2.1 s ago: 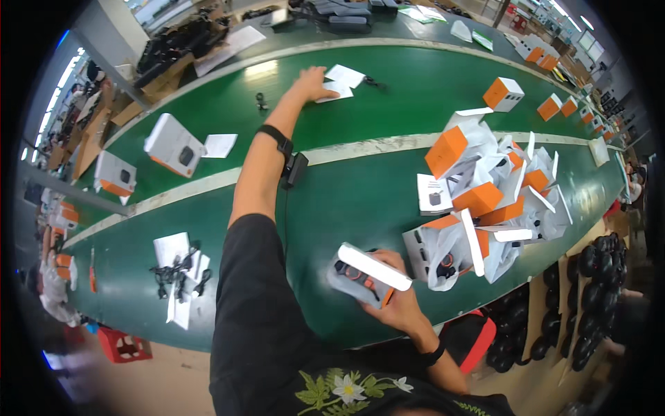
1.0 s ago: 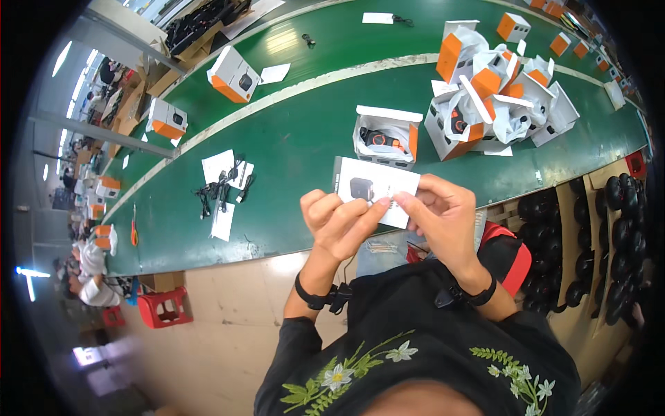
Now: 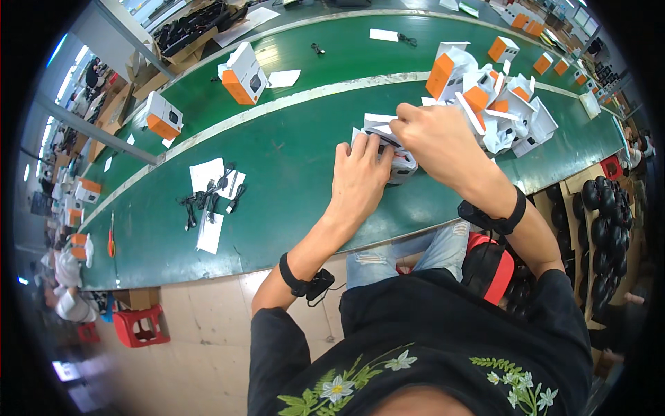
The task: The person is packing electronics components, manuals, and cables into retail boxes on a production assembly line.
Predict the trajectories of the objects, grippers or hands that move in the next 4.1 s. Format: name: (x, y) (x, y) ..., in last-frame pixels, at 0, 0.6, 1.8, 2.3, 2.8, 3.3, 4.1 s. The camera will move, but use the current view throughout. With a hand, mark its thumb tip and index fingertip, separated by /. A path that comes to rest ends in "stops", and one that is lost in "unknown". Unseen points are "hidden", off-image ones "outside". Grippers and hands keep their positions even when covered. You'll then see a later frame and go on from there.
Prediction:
orange and white retail box: (389, 152) (391, 139) (387, 139) (385, 144) (377, 147) (382, 147) (379, 211)
coiled black cable: (407, 40) (407, 40) (407, 40) (407, 40) (407, 40) (407, 40) (454, 33)
left hand: (385, 173)/(389, 151) (383, 172)/(386, 167) (386, 173)/(387, 165) (367, 189)/(368, 176) (360, 168)/(350, 123) (362, 174)/(354, 131) (445, 54)/(450, 38)
right hand: (409, 138)/(409, 131) (412, 153)/(413, 143) (399, 152)/(398, 135) (396, 148)/(394, 139) (388, 154)/(388, 149) (401, 157)/(402, 137) (396, 245)/(404, 226)

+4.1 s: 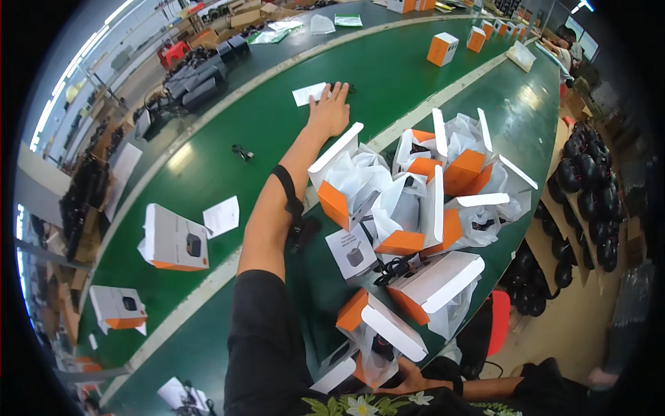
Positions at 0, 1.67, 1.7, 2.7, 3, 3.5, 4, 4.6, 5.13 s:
orange and white retail box: (341, 372) (321, 320) (321, 319) (337, 330) (314, 333) (327, 331) (322, 331) (527, 59) (445, 65)
coiled black cable: (344, 88) (346, 389) (345, 385) hidden hidden hidden hidden hidden hidden
left hand: (348, 110)/(346, 84) (322, 383)/(339, 371) (323, 381)/(340, 370) (339, 381)/(342, 370) (316, 395)/(315, 385) (327, 386)/(325, 379) (325, 385)/(325, 375) (334, 345)/(320, 319) (344, 358)/(320, 329)
right hand: (371, 394)/(375, 359) (371, 367)/(368, 366) (371, 366)/(364, 365) (374, 366)/(365, 367) (345, 373)/(339, 372) (360, 370)/(355, 370) (344, 378)/(328, 370) (523, 61)/(537, 47) (383, 72)/(383, 50)

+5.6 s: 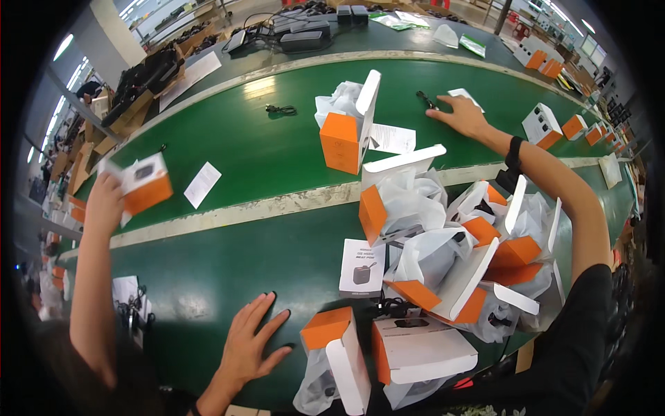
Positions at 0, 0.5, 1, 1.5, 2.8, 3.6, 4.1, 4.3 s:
white paper manual: (465, 99) (448, 105) (457, 116) (477, 106) (475, 354) (459, 348) hidden hidden
white paper manual: (393, 138) (393, 138) (393, 138) (393, 138) (393, 138) (393, 138) (474, 150) (498, 147)
white paper manual: (203, 184) (203, 184) (203, 184) (203, 184) (203, 184) (282, 160) (297, 160) (297, 159)
coiled black cable: (426, 101) (336, 140) (366, 151) hidden (486, 354) hidden hidden hidden
left hand: (294, 351)/(288, 315) (302, 341)/(300, 306) (300, 341)/(296, 307) (278, 239)/(268, 190) (263, 301)/(226, 230) (280, 171)/(276, 151) (301, 170)/(288, 150) (298, 169)/(286, 151)
right hand: (431, 112)/(443, 93) (451, 117)/(453, 103) (460, 118)/(461, 109) (446, 100)/(445, 90) (475, 371)/(491, 354) (522, 137)/(522, 123) (494, 148)/(497, 141) (492, 143)/(491, 138)

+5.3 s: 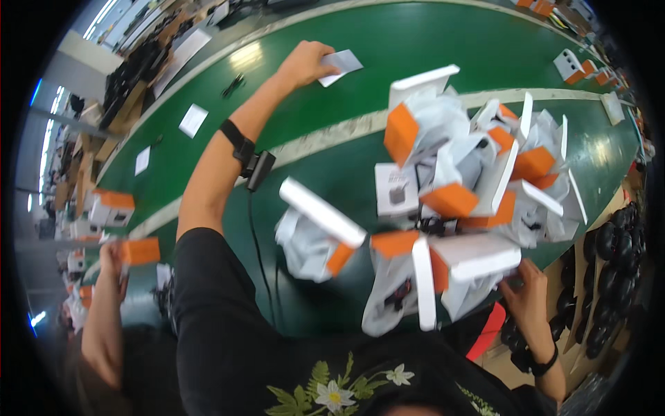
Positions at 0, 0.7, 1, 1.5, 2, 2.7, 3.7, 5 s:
orange and white retail box: (318, 235) (318, 235) (318, 235) (324, 213) (285, 342) (306, 305) (297, 312) (295, 308)
white paper manual: (523, 273) (487, 245) (489, 272) stops
white paper manual: (340, 67) (273, 268) (291, 340) (401, 382) (356, 379) (311, 361) hidden hidden
left hand: (340, 74)/(335, 61) (278, 272)/(265, 265) (308, 337)/(299, 337) (316, 253)/(277, 154) (309, 369)/(237, 337) (289, 322)/(285, 304) (258, 348)/(240, 341) (301, 316)/(305, 305)
right hand: (502, 287)/(511, 267) (506, 250)/(512, 235) (416, 339)/(430, 321) (454, 415)/(442, 388) (384, 389)/(386, 386) (355, 371)/(334, 376) (312, 318)/(309, 319) (335, 335)/(327, 333)

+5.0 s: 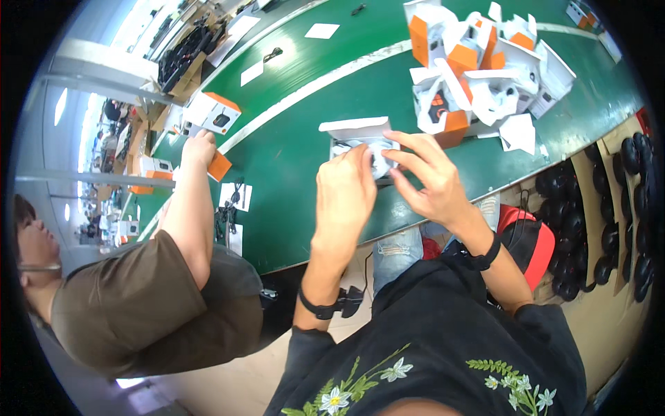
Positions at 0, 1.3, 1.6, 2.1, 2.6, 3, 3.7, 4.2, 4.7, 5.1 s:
orange and white retail box: (362, 152) (379, 161) (374, 158) (397, 156) hidden outside (540, 4) stops
orange and white retail box: (217, 165) (217, 165) (217, 165) (217, 165) (296, 48) (335, 95) (333, 44) outside outside outside
coiled black cable: (272, 54) (272, 54) (272, 54) (272, 54) (272, 54) (272, 54) (272, 54) (272, 54) (334, 5) (304, 29)
left hand: (368, 152)/(370, 147) (373, 189)/(368, 156) (367, 180)/(369, 159) (350, 143)/(335, 102) (316, 54)/(281, 30) (365, 104)/(310, 75) (361, 62)/(322, 30) (392, 1)/outside (345, 20)/(345, 15) (308, 41)/(303, 32)

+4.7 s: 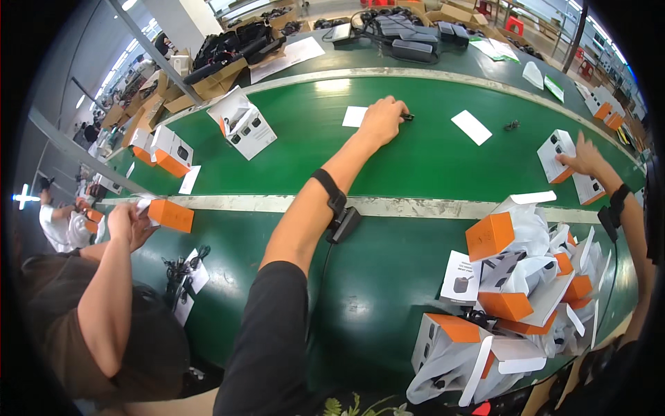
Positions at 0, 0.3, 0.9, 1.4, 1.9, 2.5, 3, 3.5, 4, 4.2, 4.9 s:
orange and white retail box: (558, 156) (575, 157) stops
orange and white retail box: (244, 125) (244, 125) (244, 125) (244, 125) (244, 125) (244, 125) (244, 125) (244, 125) (244, 125) (303, 120) (277, 409)
white paper manual: (471, 127) (471, 127) (471, 127) (431, 131) (461, 142) (484, 147) (410, 264) (404, 336) (508, 324) (537, 393) outside
white paper manual: (355, 116) (355, 116) (355, 116) (379, 130) (386, 140) (403, 143) (402, 150) (368, 253) (387, 291) stops
coiled black cable: (511, 126) (511, 126) (496, 122) hidden hidden hidden (424, 251) hidden hidden hidden hidden
coiled black cable: (406, 118) (344, 115) (357, 127) (366, 124) (372, 124) (380, 131) (383, 137) (344, 252) (354, 259) stops
left hand: (401, 118)/(404, 111) (347, 123)/(348, 105) (367, 142)/(364, 126) (385, 141)/(373, 117) (385, 152)/(380, 124) (388, 154)/(389, 122) (389, 154)/(390, 135) (362, 270)/(350, 248) (326, 143)/(258, 118) (331, 126)/(296, 112) (320, 374)/(287, 322)
right hand: (566, 154)/(576, 131) (515, 120)/(497, 96) (505, 135)/(499, 130) (483, 142)/(492, 128) (505, 149)/(502, 124) (509, 121)/(512, 115) (441, 237)/(443, 220) (429, 259)/(432, 249) (553, 328)/(525, 310) (549, 384)/(561, 357) outside

